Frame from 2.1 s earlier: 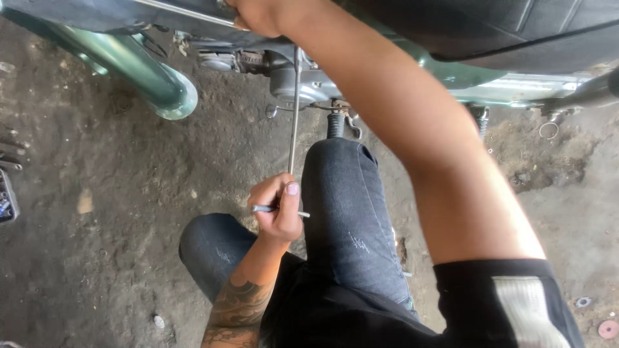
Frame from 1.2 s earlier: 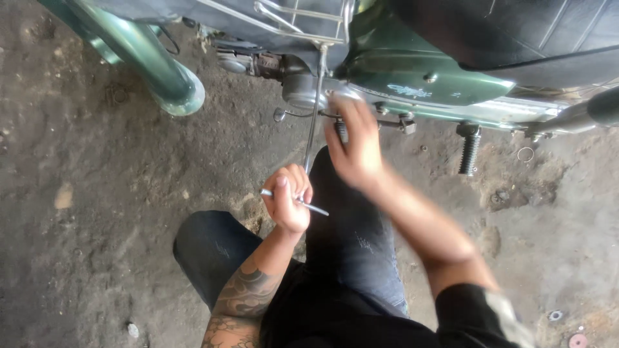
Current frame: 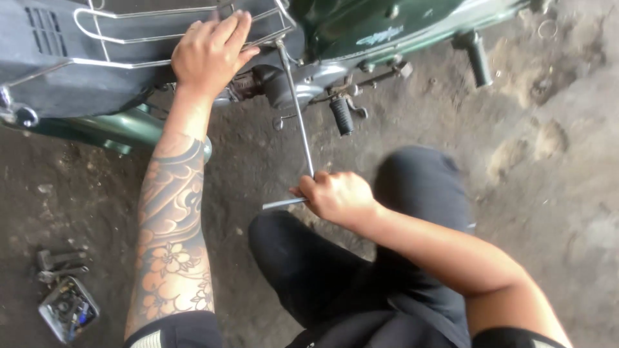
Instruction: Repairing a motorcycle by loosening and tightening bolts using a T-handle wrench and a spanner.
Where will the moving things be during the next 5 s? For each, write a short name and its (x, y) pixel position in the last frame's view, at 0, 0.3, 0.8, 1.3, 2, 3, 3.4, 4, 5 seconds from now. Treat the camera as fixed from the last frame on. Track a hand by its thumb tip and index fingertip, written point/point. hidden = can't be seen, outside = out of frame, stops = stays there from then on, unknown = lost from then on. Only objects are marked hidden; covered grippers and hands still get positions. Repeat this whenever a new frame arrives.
steel T-handle socket wrench: (301, 130) (295, 127) (300, 120) (333, 106) (466, 225) stops
steel T-handle socket wrench: hidden hidden hidden hidden (280, 171) (301, 148) (310, 128) (304, 129) (305, 122)
left hand: (257, 52)/(247, 16) (254, 49)/(248, 37) (251, 43)/(245, 40) (249, 43)/(242, 38) (244, 42)/(240, 36) unknown
right hand: (294, 192)/(315, 190) (285, 191)/(309, 186) (308, 201)/(322, 177) (392, 120)/(400, 118) (300, 196)/(296, 176) (319, 203)/(317, 204) (323, 173)/(315, 182) (320, 171)/(308, 179) (316, 172)/(316, 181)

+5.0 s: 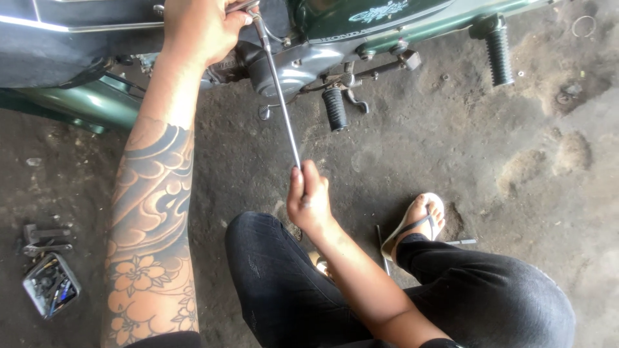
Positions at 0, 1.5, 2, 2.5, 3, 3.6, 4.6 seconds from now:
steel T-handle socket wrench: (285, 114) (291, 114) (293, 127) (282, 118) (295, 119) (297, 117) (292, 109)
right hand: (294, 172)/(294, 183) (321, 169)/(320, 166) (309, 172)/(298, 180) (309, 166)/(295, 174) (322, 166)/(310, 177) (323, 164)/(311, 175) (322, 160)/(316, 169)

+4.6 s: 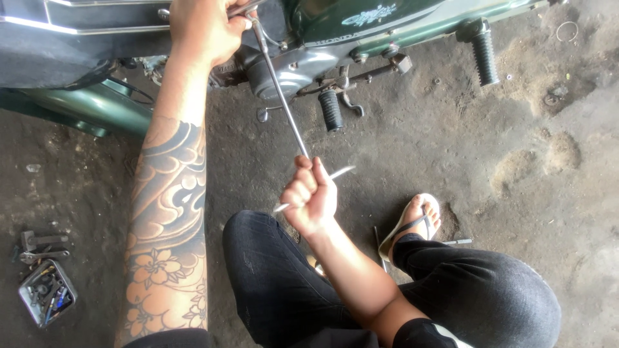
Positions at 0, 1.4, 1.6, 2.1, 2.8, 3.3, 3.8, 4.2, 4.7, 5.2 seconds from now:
right hand: (317, 160)/(311, 167) (310, 172)/(296, 181) (309, 166)/(295, 177) (307, 165)/(295, 176) (312, 160)/(307, 170) (311, 161)/(306, 171) (310, 162)/(304, 174) (310, 162)/(303, 174) (311, 162)/(307, 172) (310, 159)/(301, 171)

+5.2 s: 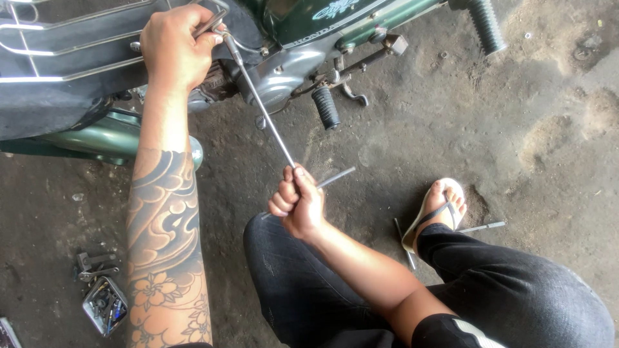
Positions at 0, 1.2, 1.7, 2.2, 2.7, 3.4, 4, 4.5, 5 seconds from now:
steel T-handle socket wrench: (269, 121) (283, 125) (277, 123) (281, 126) (286, 116) (284, 123) (281, 119) (293, 123) (271, 132)
right hand: (298, 168)/(289, 182) (322, 178)/(320, 171) (316, 185)/(316, 178) (304, 185)/(360, 152) (341, 152)/(349, 148) (284, 179)/(302, 201) (305, 172)/(310, 178) (320, 182)/(378, 164) (320, 171)/(299, 184)

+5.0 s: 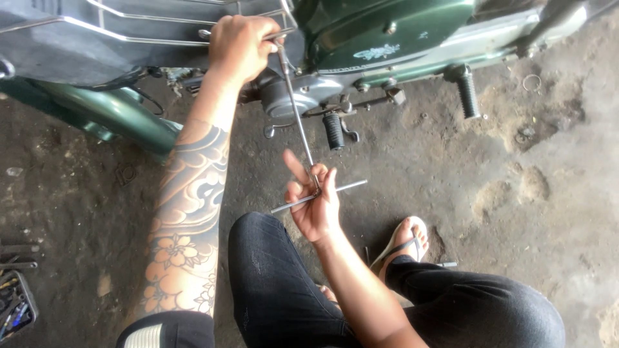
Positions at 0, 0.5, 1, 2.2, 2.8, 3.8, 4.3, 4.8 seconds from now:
steel T-handle socket wrench: (300, 128) (301, 131) (325, 122) (312, 119) (306, 126) (313, 125) (333, 158) (394, 224)
left hand: (271, 42)/(277, 38) (277, 42)/(280, 38) (282, 42)/(285, 36) (274, 43)/(275, 38) (274, 47)/(276, 42) (279, 46)/(282, 33) stops
right hand: (332, 169)/(314, 175) (287, 180)/(294, 199) (369, 171)/(366, 190) (338, 167)/(394, 173) (301, 173)/(311, 194) (328, 186)/(336, 181) (337, 205)/(347, 200) (392, 224)/(408, 224)

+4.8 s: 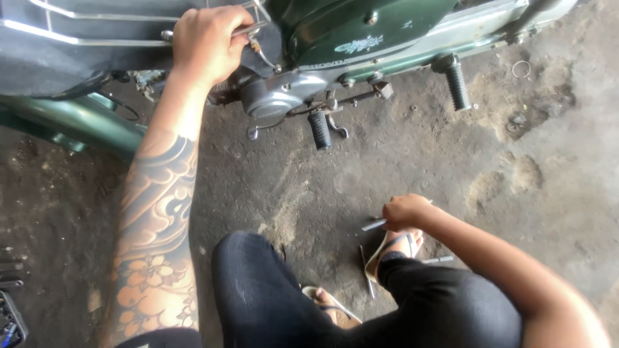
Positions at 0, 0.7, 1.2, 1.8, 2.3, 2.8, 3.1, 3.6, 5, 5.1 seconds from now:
steel T-handle socket wrench: (382, 221) (384, 183) (384, 183) (384, 183) (384, 183) (382, 183) (384, 181) (360, 183) (284, 136) (278, 135)
left hand: (245, 31)/(249, 25) (195, 37)/(214, 27) (250, 41)/(246, 54) (245, 42)/(242, 60) (232, 20)/(227, 32) (232, 38)/(235, 31) (228, 41)/(233, 39) (216, 40)/(229, 42) (239, 42)/(230, 42) (236, 39)/(229, 43)
right hand: (378, 223)/(395, 222) (402, 192)/(423, 181) (350, 198)/(351, 192) (376, 208)/(377, 204) (410, 190)/(424, 185) (420, 187)/(423, 187) (419, 187)/(422, 184) (380, 184)/(380, 184) (312, 172)/(326, 203) (309, 172)/(318, 200)

